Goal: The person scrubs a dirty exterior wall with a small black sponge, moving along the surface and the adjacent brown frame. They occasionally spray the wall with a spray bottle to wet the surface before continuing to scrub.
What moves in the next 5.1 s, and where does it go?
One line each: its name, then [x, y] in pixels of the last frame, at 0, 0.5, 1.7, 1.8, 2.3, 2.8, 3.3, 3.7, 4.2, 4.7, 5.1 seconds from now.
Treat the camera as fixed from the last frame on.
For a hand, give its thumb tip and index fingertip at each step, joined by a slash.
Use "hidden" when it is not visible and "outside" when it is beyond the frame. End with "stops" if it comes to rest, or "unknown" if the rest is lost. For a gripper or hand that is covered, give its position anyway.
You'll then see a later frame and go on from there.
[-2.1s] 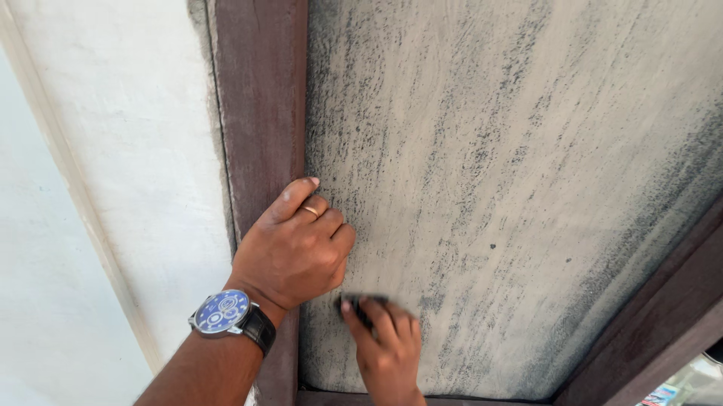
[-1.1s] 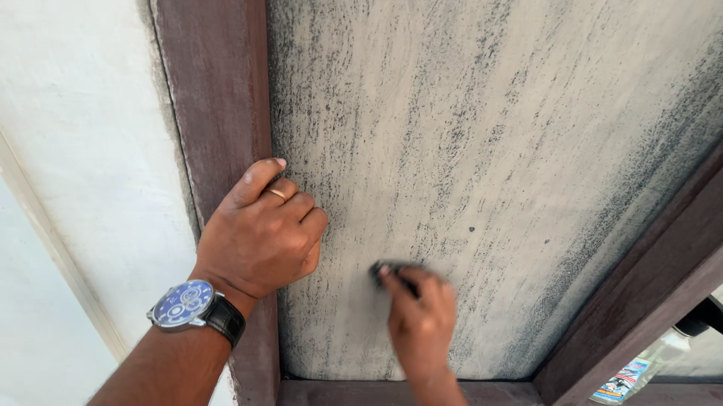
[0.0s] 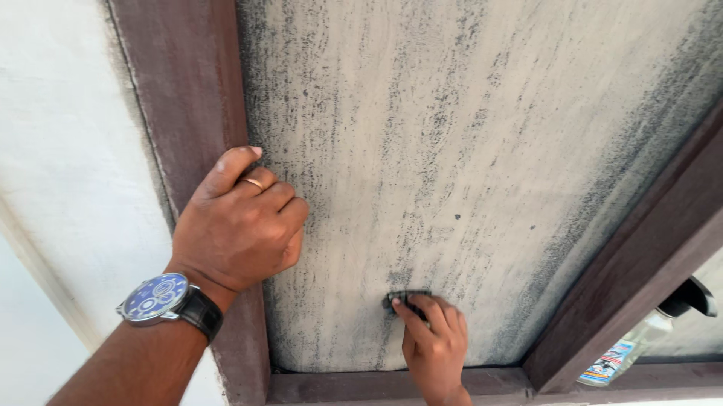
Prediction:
small black sponge: [407, 302] [425, 308] [472, 286] [468, 302] [496, 273] [516, 270] [519, 298] [532, 305] [552, 274] [536, 300] [545, 284]
right hand: [415, 318]/[399, 302] [429, 322]/[416, 303] [473, 302]/[461, 283] [470, 314]/[458, 297] [494, 286]/[487, 275] [514, 284]/[507, 271] [519, 306]/[511, 293] [521, 320]/[523, 304] [534, 284]/[558, 266] [486, 318]/[548, 295] [492, 301]/[556, 279]

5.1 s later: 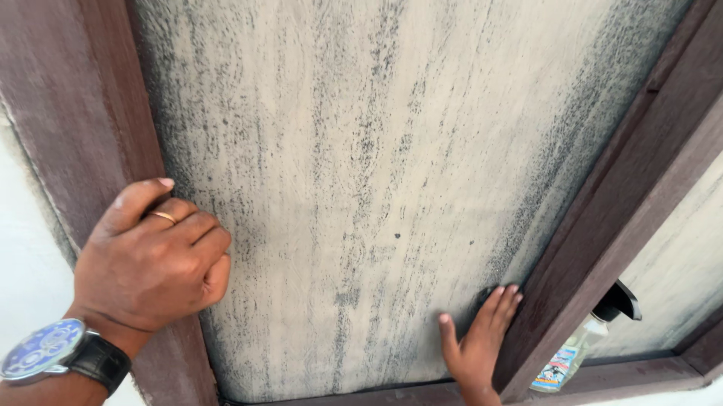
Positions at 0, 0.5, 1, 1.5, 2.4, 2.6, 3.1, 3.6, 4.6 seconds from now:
small black sponge: [493, 297] [482, 320] [470, 340] [452, 337] [440, 313] [433, 322] [436, 321] [421, 339] [390, 342]
right hand: [444, 316]/[502, 291] [437, 338]/[493, 313] [423, 356]/[479, 332] [403, 358]/[455, 327] [397, 335]/[441, 308] [406, 344]/[434, 314] [434, 337]/[438, 315] [421, 348]/[419, 333] [391, 350]/[385, 336]

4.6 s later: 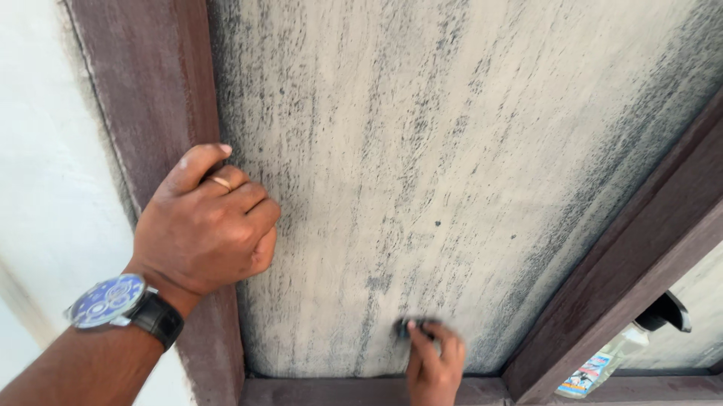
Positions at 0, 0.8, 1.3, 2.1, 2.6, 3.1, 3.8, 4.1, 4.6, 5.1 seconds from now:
small black sponge: [416, 328] [384, 337] [381, 320] [344, 330] [302, 335] [291, 311] [266, 342] [266, 329] [268, 353] [271, 337]
left hand: [259, 205]/[249, 226] [248, 302]/[226, 274] [255, 273]/[230, 265] [254, 274]/[228, 267] [255, 278]/[238, 263] [256, 277]/[238, 263] [257, 277]/[239, 264] [256, 281]/[239, 266] [257, 279]/[241, 267] [257, 275]/[234, 268]
right hand: [417, 337]/[412, 322] [385, 345]/[380, 328] [385, 335]/[374, 315] [348, 341]/[339, 323] [309, 348]/[292, 325] [301, 322]/[285, 302] [263, 347]/[250, 329] [270, 331]/[263, 318] [263, 367]/[256, 348] [284, 350]/[276, 335]

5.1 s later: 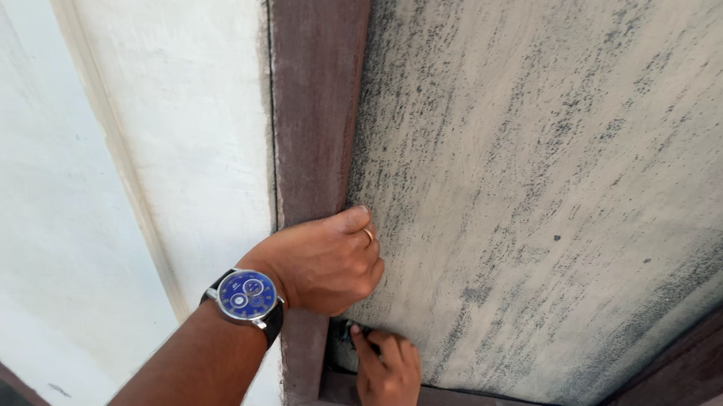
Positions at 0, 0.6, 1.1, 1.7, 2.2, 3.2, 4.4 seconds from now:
small black sponge: [352, 334] [381, 349] [412, 351] [438, 352] [448, 362] [484, 382] [544, 392]
left hand: [360, 273]/[337, 264] [362, 275]/[339, 262] [362, 273]/[334, 262] [359, 269]/[328, 261] [358, 268]/[335, 263] [360, 272]/[335, 266] [352, 269]/[320, 261]
right hand: [364, 349]/[358, 333] [392, 366]/[380, 346] [424, 368]/[413, 349] [446, 372]/[439, 354] [455, 374]/[448, 358] [495, 395]/[482, 379] outside/[544, 388]

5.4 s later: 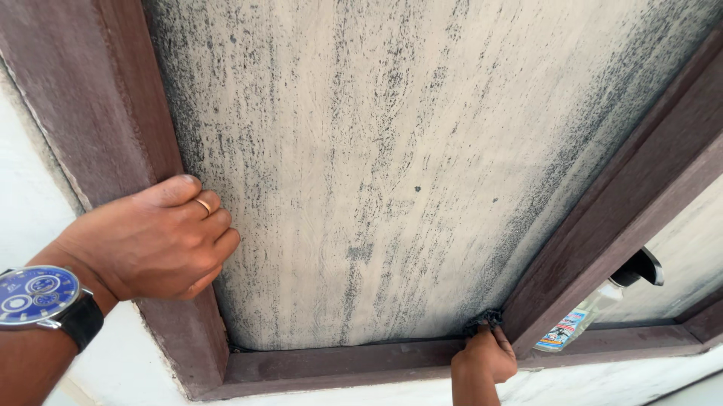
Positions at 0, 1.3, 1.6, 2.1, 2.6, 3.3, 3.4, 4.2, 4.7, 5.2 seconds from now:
small black sponge: [483, 323] [368, 339] [362, 339] [275, 341] [259, 341] [265, 341] [292, 339] [449, 390] [470, 351] [411, 358]
left hand: [221, 255]/[183, 246] [224, 245]/[194, 246] [225, 245]/[189, 248] [227, 245]/[184, 257] [231, 244]/[186, 256] [231, 244]/[187, 249] [235, 241]/[184, 246] [223, 246]/[179, 242] [214, 249]/[170, 236] [225, 282]/[208, 271]
right hand: [481, 325]/[488, 327] [364, 339]/[375, 338] [363, 343]/[371, 339] [278, 346]/[284, 341] [250, 350]/[257, 342] [270, 340]/[280, 341] [288, 360]/[313, 338] [443, 393]/[443, 387] [478, 378]/[471, 341] [428, 390]/[408, 347]

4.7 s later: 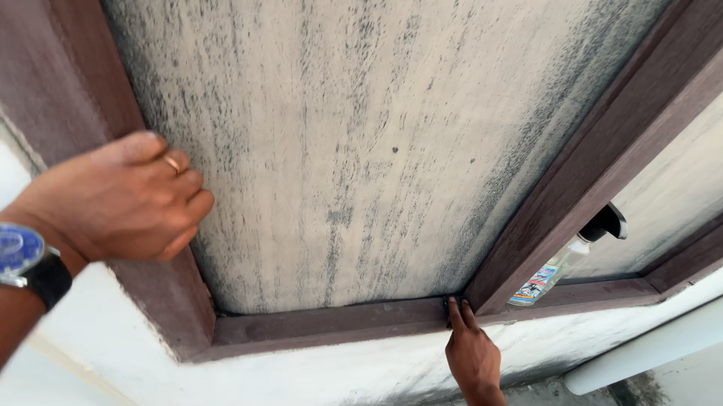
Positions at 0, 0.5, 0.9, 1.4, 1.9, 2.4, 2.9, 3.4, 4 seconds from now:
small black sponge: [452, 309] [396, 318] [453, 307] [410, 305] [422, 308] [296, 325] [337, 320] [240, 358] [248, 333]
left hand: [193, 218]/[145, 207] [208, 251]/[189, 242] [208, 261]/[189, 250] [206, 258]/[188, 255] [213, 258]/[185, 255] [208, 259]/[187, 256] [215, 258]/[190, 251] [212, 259]/[193, 250] [214, 258]/[183, 258]
right hand: [459, 332]/[453, 300] [413, 346]/[394, 308] [463, 324]/[454, 296] [416, 326]/[408, 295] [424, 326]/[428, 297] [297, 342]/[298, 317] [339, 336]/[344, 306] [246, 368]/[234, 341] [250, 360]/[249, 327]

